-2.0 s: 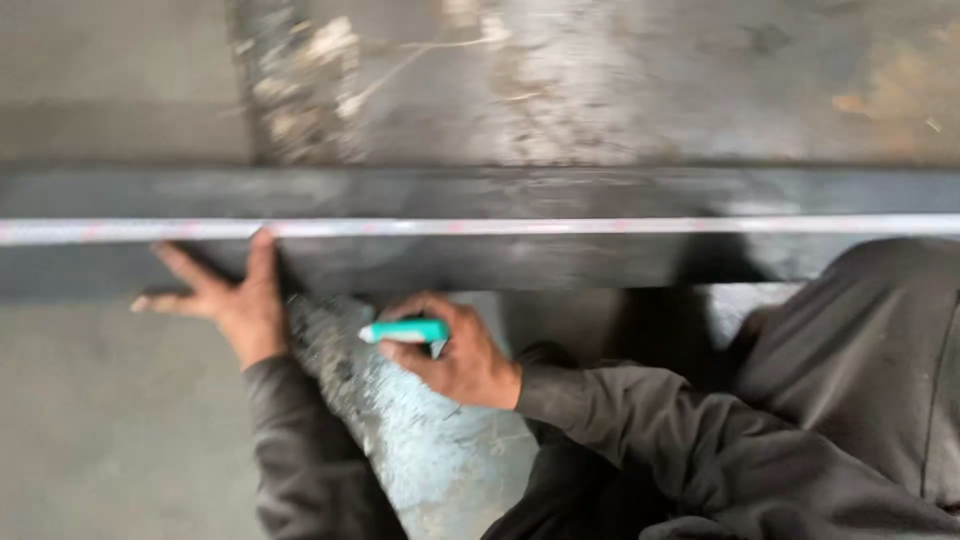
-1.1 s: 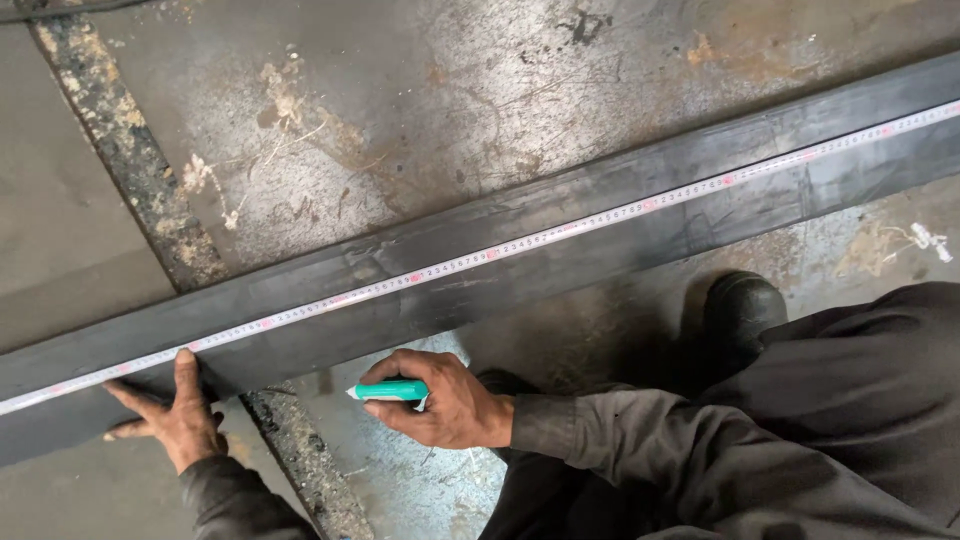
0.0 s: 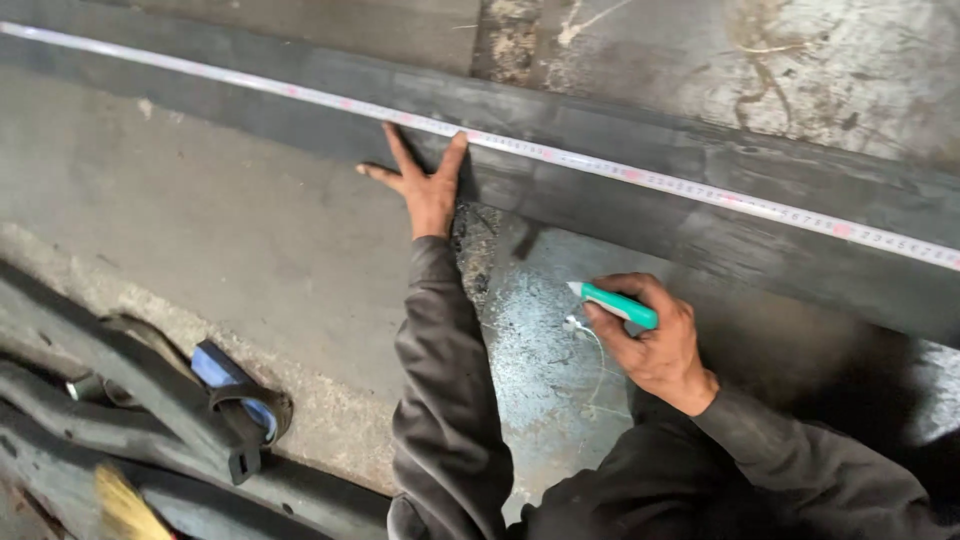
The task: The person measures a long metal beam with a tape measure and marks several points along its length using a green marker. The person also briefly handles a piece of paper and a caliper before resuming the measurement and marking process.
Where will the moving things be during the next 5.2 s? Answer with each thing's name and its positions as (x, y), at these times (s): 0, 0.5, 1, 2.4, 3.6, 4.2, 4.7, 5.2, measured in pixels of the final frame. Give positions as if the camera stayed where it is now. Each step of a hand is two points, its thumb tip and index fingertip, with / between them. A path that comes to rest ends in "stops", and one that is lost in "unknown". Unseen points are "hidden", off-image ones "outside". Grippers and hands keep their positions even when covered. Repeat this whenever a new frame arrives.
green marker pen: (615, 305) (597, 306) (454, 150) (369, 88) (385, 93) (379, 90) (364, 89) (377, 66)
left hand: (461, 139)/(379, 121) (468, 132)/(384, 113) (470, 141)/(384, 113) (487, 169)/(414, 129) (490, 177)/(417, 136) (488, 172)/(413, 131) (488, 167)/(412, 127) (485, 169)/(401, 120)
right hand: (587, 311)/(598, 287) (574, 311)/(588, 287) (432, 161)/(450, 146) (357, 98)/(367, 89) (377, 104)/(387, 101) (373, 102)/(383, 98) (356, 99)/(366, 96) (375, 83)/(381, 77)

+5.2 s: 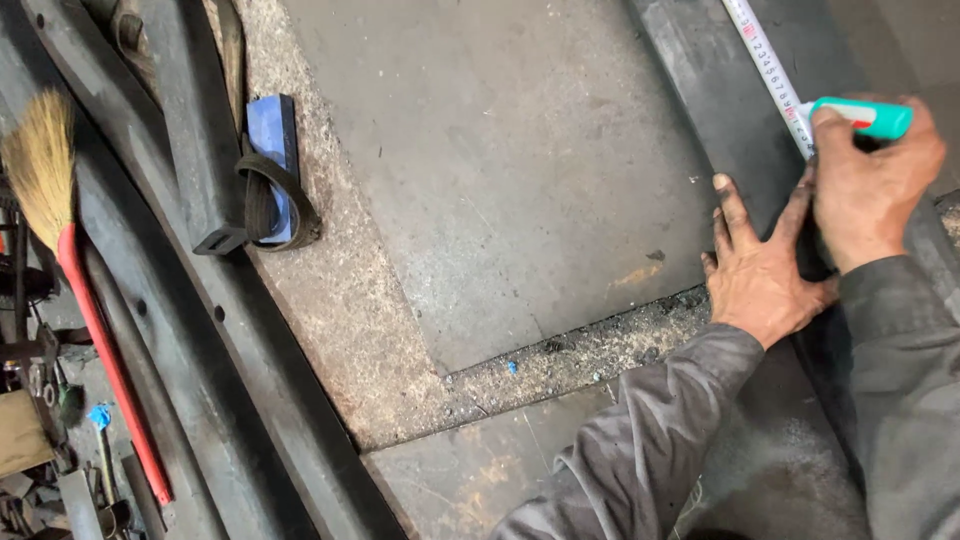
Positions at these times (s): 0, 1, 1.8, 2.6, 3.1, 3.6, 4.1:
green marker pen: (858, 117) outside (840, 79) (833, 81) (855, 89) hidden hidden
left hand: (856, 288)/(802, 176) (849, 278)/(772, 176) (860, 276)/(795, 167) (859, 276)/(798, 167) (861, 278)/(795, 172) (868, 293)/(790, 183) (692, 269)/(643, 211)
right hand: (832, 129)/(841, 128) (945, 151)/(959, 151) (819, 105)/(826, 108) (811, 102)/(819, 110) (825, 102)/(834, 113) outside unknown

